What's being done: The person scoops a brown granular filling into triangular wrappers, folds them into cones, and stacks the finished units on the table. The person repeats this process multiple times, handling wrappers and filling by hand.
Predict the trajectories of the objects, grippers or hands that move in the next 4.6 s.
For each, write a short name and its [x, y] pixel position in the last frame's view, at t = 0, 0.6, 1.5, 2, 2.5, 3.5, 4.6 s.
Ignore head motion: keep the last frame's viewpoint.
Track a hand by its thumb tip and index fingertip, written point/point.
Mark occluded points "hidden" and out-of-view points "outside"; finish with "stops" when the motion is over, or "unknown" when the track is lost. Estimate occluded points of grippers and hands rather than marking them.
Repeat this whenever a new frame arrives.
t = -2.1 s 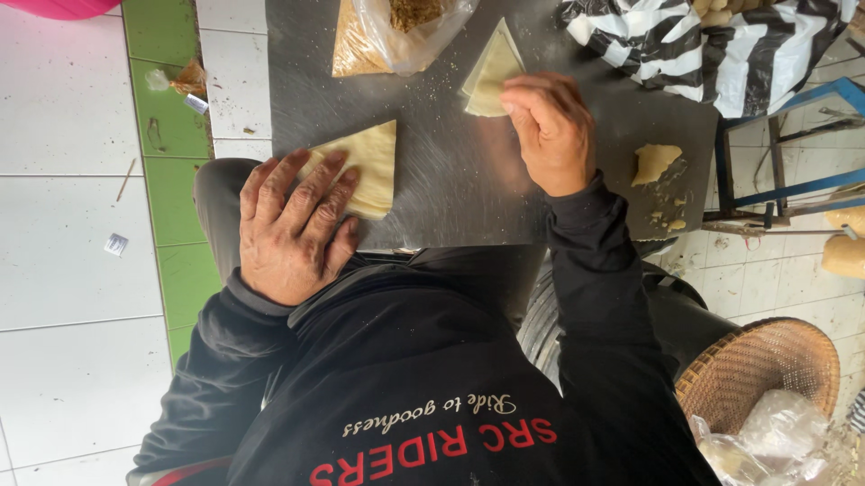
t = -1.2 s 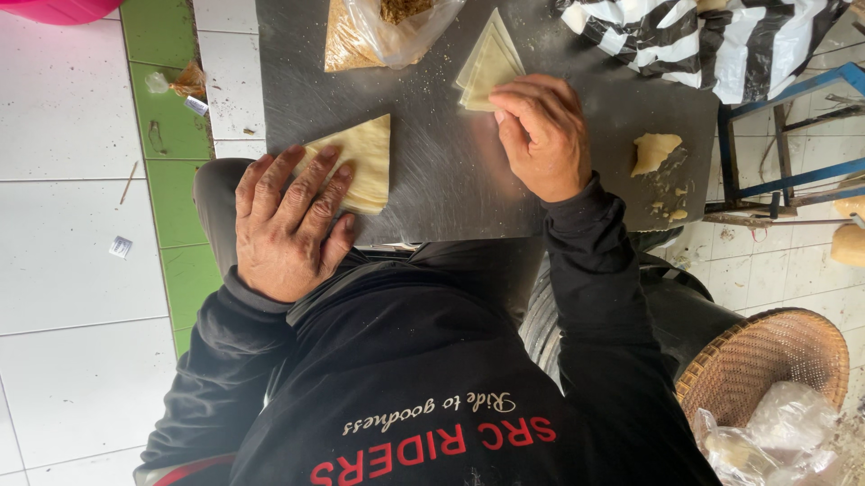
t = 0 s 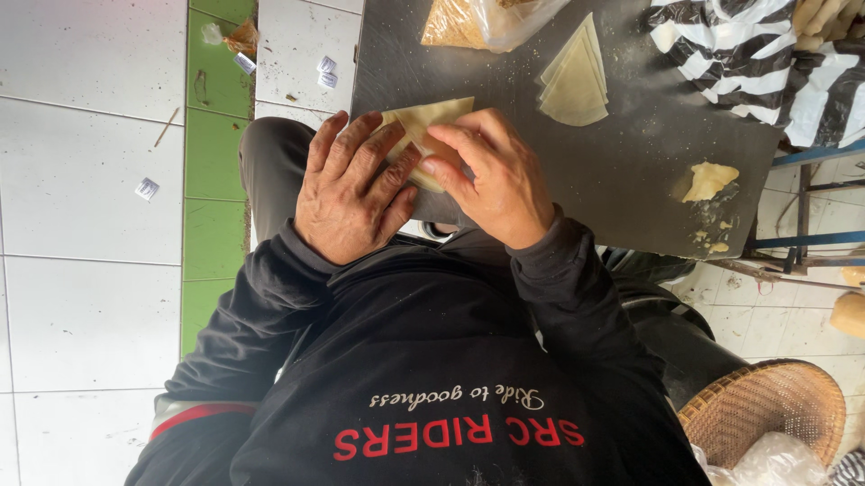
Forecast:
thin pale triangular wrapper: [423, 132] [498, 95] [566, 84] [568, 86] [617, 48] [569, 88] [575, 89]
right hand: [429, 163]/[435, 129] [511, 108]/[510, 99] [584, 107]/[583, 91] [592, 97]/[596, 85] [644, 42]/[650, 46] [577, 121]/[579, 111] [430, 175]/[441, 152]

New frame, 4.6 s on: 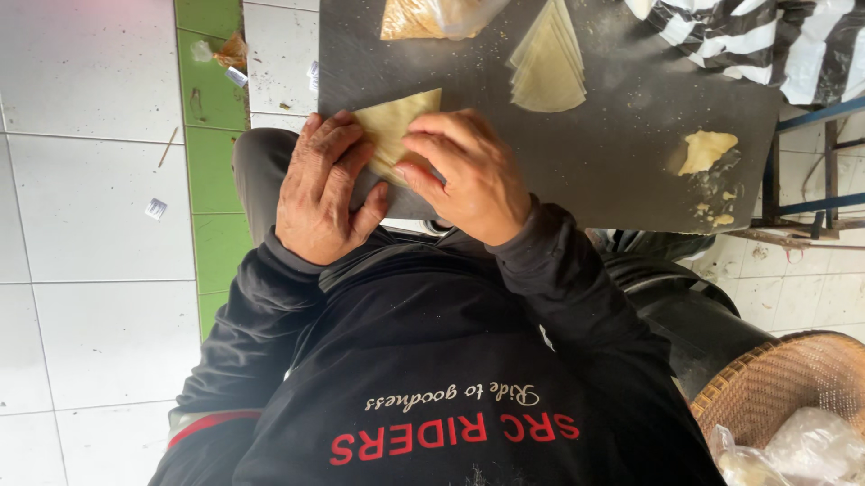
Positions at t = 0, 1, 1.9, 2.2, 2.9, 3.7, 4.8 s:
thin pale triangular wrapper: [397, 130] [395, 133] [400, 132] [396, 134] [415, 110] [545, 68] [545, 76]
left hand: [385, 185]/[366, 145] [386, 188]/[378, 140] [384, 187]/[400, 158] [381, 184]/[401, 142] [377, 191]/[392, 145] stops
right hand: [408, 167]/[416, 143] [406, 153]/[405, 138] [414, 141]/[412, 130] [411, 143]/[409, 130] [438, 122]/[424, 107] [569, 86]/[565, 76] [553, 116]/[549, 111]

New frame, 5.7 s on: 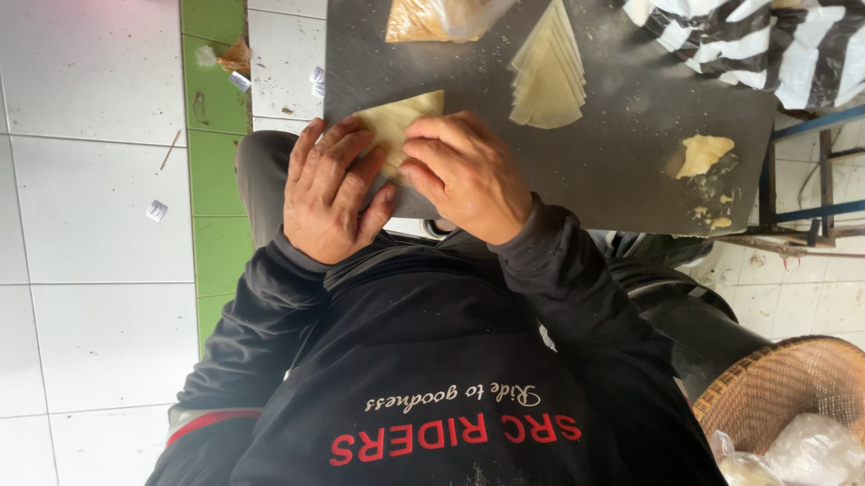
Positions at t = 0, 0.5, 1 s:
left hand: [390, 185]/[378, 150] [389, 187]/[390, 142] [385, 198]/[392, 161]
right hand: [409, 166]/[412, 152] [407, 155]/[408, 140] [399, 125]/[407, 115]

